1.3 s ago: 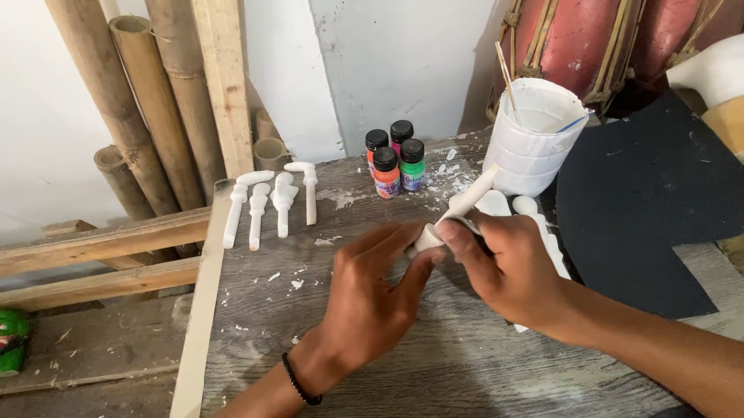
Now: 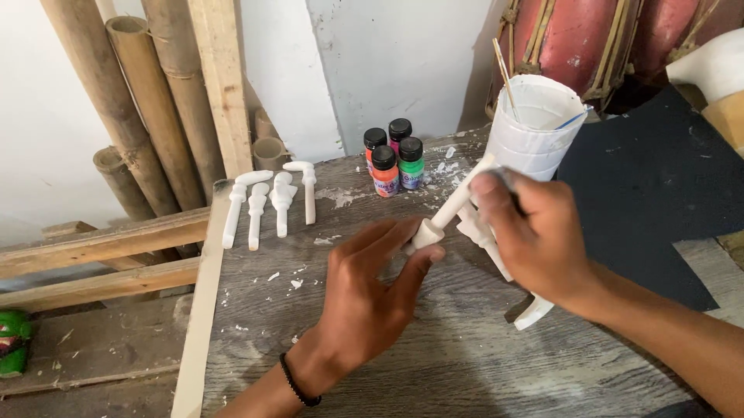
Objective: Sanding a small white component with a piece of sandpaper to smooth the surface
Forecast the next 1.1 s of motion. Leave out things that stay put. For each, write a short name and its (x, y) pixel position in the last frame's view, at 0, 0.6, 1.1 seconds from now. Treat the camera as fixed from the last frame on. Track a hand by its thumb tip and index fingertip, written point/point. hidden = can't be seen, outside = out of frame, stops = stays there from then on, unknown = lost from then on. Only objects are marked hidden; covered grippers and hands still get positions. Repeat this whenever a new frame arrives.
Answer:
small gray piece of sandpaper: (501, 178) (505, 177) (459, 217)
right hand: (477, 191)/(475, 216) (476, 188)/(484, 227) (443, 221)/(471, 258)

